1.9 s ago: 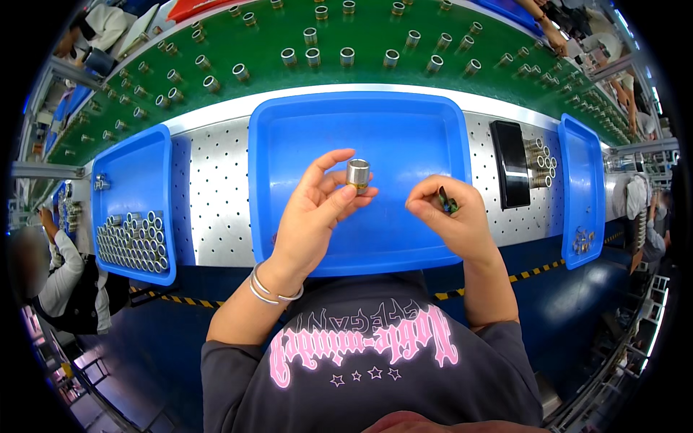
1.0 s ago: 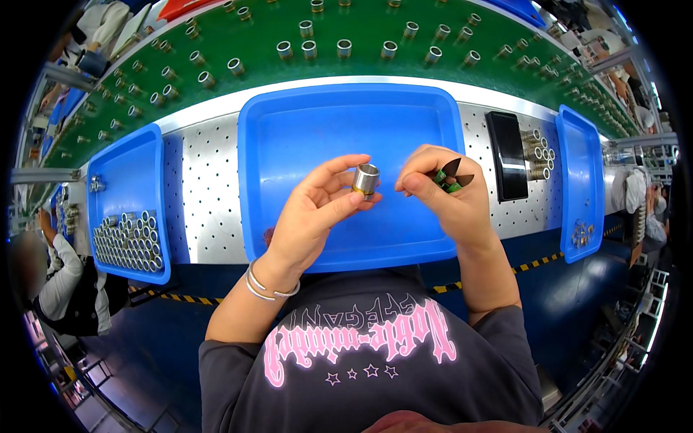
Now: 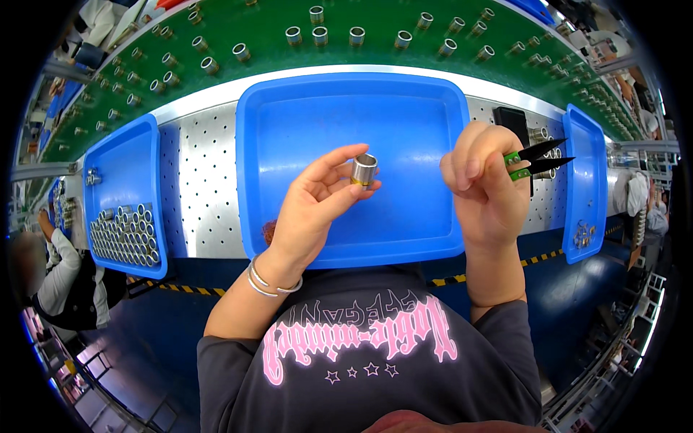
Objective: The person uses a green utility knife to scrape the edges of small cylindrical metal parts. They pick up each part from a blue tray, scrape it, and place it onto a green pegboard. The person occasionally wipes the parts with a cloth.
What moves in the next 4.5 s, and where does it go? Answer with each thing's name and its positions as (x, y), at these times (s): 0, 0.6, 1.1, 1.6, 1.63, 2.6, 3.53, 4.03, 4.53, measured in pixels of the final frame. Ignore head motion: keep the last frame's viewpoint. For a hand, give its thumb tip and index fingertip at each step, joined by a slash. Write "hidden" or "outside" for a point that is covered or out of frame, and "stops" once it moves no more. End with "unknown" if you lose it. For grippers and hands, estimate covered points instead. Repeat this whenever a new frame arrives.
green-handled snips: (526, 162) (423, 150) (395, 177) (419, 169) (418, 170) (405, 172) (396, 175) stops
cylindrical metal part: (364, 170) (355, 160) (356, 162) (357, 160) (357, 160) (362, 167) (369, 172) (349, 152) hidden
left hand: (363, 188)/(364, 148) (355, 174)/(353, 142) (353, 177)/(351, 141) (355, 174)/(353, 142) (355, 174)/(353, 141) (364, 182)/(358, 149) (366, 187)/(365, 152) (345, 161)/(344, 132) unknown
right hand: (495, 161)/(471, 170) (417, 159)/(406, 130) (382, 181)/(383, 168) (390, 187)/(398, 154) (386, 187)/(394, 154) (395, 176)/(394, 160) (384, 176)/(388, 157) (381, 176)/(385, 159) (383, 176)/(384, 163)

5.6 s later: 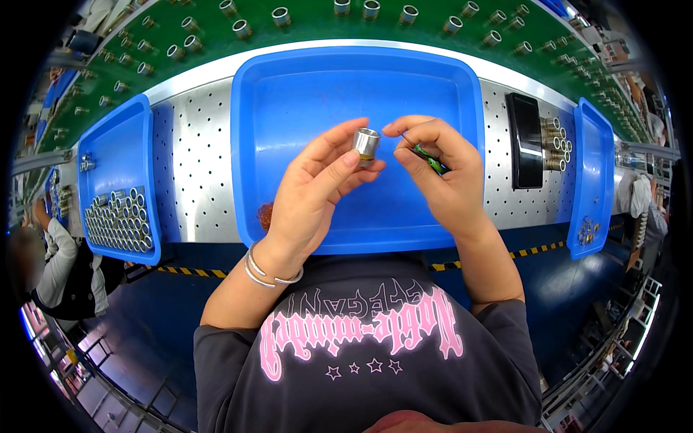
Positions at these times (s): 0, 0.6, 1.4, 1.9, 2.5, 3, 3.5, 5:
green-handled snips: (429, 159) (416, 166) (442, 151) (407, 161) (410, 162) (448, 130) (539, 60) (444, 168)
cylindrical metal part: (366, 144) (368, 151) (353, 143) (356, 140) (366, 141) (336, 42) outside outside
cylindrical metal part: (523, 48) (523, 48) (523, 48) (523, 48) (523, 48) (523, 48) (535, 55) (361, 168)
left hand: (354, 151)/(360, 121) (371, 166)/(372, 128) (364, 161)/(363, 123) (362, 162)/(355, 118) (371, 170)/(360, 121) (338, 55)/(341, 61) outside (344, 161)/(354, 129)
right hand: (399, 160)/(401, 144) (406, 168)/(401, 148) (412, 157)/(423, 130) (393, 165)/(390, 149) (396, 165)/(392, 151) (431, 134)/(433, 118) (530, 53)/(532, 49) (392, 166)/(390, 162)

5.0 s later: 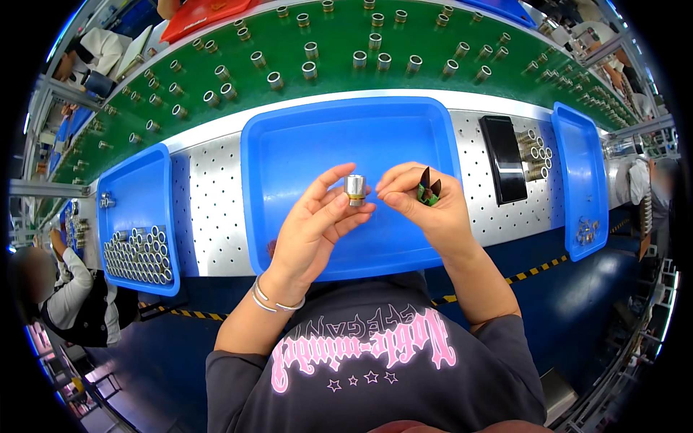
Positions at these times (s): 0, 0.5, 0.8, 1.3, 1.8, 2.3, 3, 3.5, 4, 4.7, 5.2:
green-handled snips: (428, 191) (429, 193) (446, 188) (418, 213) (445, 192) (424, 198) (472, 156) (479, 169) (389, 195) (385, 201) (381, 202)
cylindrical metal part: (355, 189) (360, 185) (347, 181) (363, 192) (356, 188) (358, 191) (358, 188) (355, 200) (329, 181) (336, 183) (329, 182)
left hand: (346, 195)/(352, 170) (354, 195)/(357, 167) (344, 192)/(348, 163) (366, 215)/(357, 168) (357, 206)/(359, 173) (359, 210)/(361, 175) (363, 208)/(366, 173) (362, 214)/(364, 181) (338, 195)/(337, 168) (346, 203)/(339, 171) (335, 196)/(338, 168)
right hand: (385, 195)/(383, 193) (389, 199)/(387, 195) (401, 194)/(401, 190) (388, 207)/(384, 182) (407, 183)/(411, 180) (393, 198)/(393, 195) (453, 141)/(449, 148) (453, 165)/(434, 153) (372, 204)/(375, 182) (371, 206)/(372, 193) (364, 211)/(363, 194)

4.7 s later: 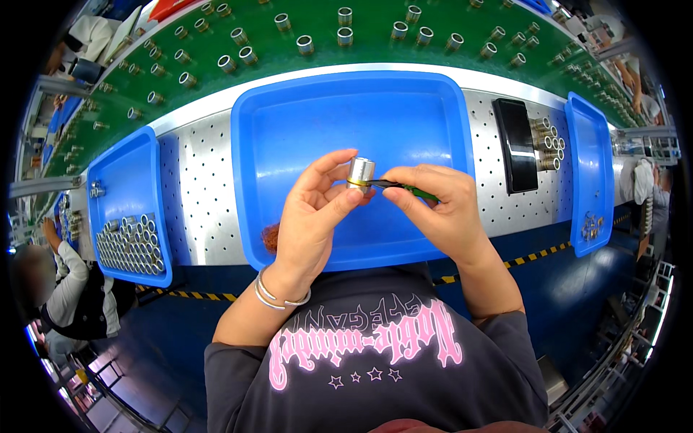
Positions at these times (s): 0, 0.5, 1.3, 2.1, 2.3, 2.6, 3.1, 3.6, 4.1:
green-handled snips: (405, 188) (401, 190) (409, 188) (418, 166) (384, 191) (385, 190) (384, 190) (423, 151) (533, 67)
cylindrical metal part: (361, 173) (354, 171) (350, 178) (337, 175) (331, 174) (334, 178) (334, 177) (319, 53) (317, 19)
left hand: (362, 191)/(354, 152) (350, 182)/(352, 149) (352, 193)/(354, 153) (346, 191)/(348, 154) (345, 192)/(335, 148) (349, 199)/(336, 151) (348, 200)/(335, 152) (308, 49)/(318, 53) (320, 25)/(321, 17)
right hand: (390, 194)/(390, 179) (381, 199)/(381, 180) (389, 190)/(385, 173) (394, 181)/(399, 155) (371, 201)/(372, 178) (370, 195)/(372, 183) (368, 193)/(370, 182) (406, 152)/(405, 129) (524, 64)/(528, 60)

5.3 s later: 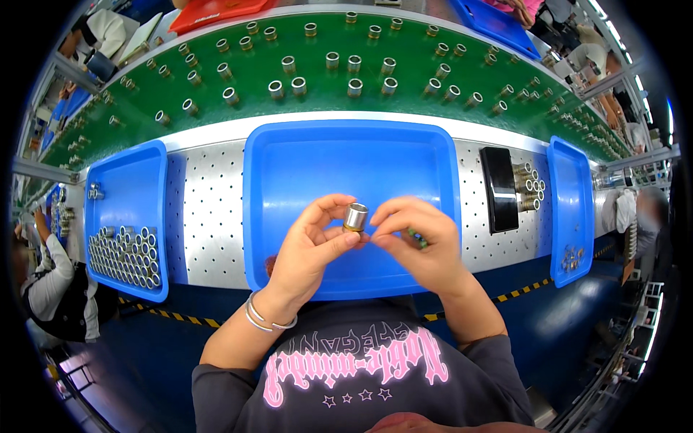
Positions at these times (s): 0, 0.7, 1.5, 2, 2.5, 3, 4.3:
green-handled snips: (416, 236) (438, 233) (430, 202) (445, 173) (494, 201) (489, 211) (384, 220)
cylindrical metal part: (355, 218) (351, 207) (361, 222) (368, 231) (345, 214) (352, 228) (338, 218)
left hand: (357, 235)/(352, 198) (348, 217)/(352, 187) (356, 235)/(357, 196) (367, 250)/(370, 207) (347, 227)/(349, 194) (356, 241)/(360, 209) (342, 232)/(346, 198)
right hand: (380, 241)/(376, 233) (402, 235)/(401, 234) (395, 203)/(395, 204) (419, 166)/(407, 174) (481, 200)/(458, 209) (458, 212)/(434, 215) (351, 225)/(351, 201)

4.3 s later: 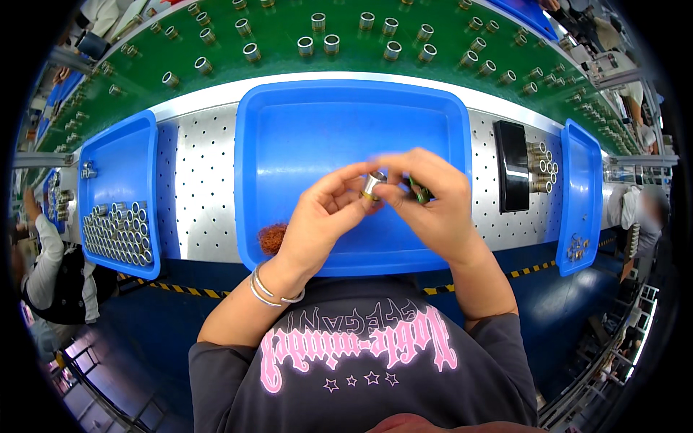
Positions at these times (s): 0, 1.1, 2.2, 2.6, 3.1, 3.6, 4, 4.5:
green-handled snips: (418, 191) (408, 199) (386, 194) (388, 193) (402, 195) (416, 193) (406, 202) (439, 173)
cylindrical metal part: (372, 186) (379, 204) (351, 177) (353, 177) (356, 177) (362, 179) stops
left hand: (367, 201)/(371, 164) (371, 214)/(379, 179) (351, 192)/(345, 154) (351, 192)/(346, 155) (352, 186)/(353, 156) (356, 192)/(360, 159) (364, 203)/(367, 164) (361, 198)/(364, 163)
right hand: (380, 194)/(382, 167) (389, 202)/(384, 177) (381, 198)/(381, 185) (383, 197)/(384, 183) (388, 199)/(385, 182) (392, 197)/(391, 178) (395, 201)/(391, 184) (415, 181)/(421, 159)

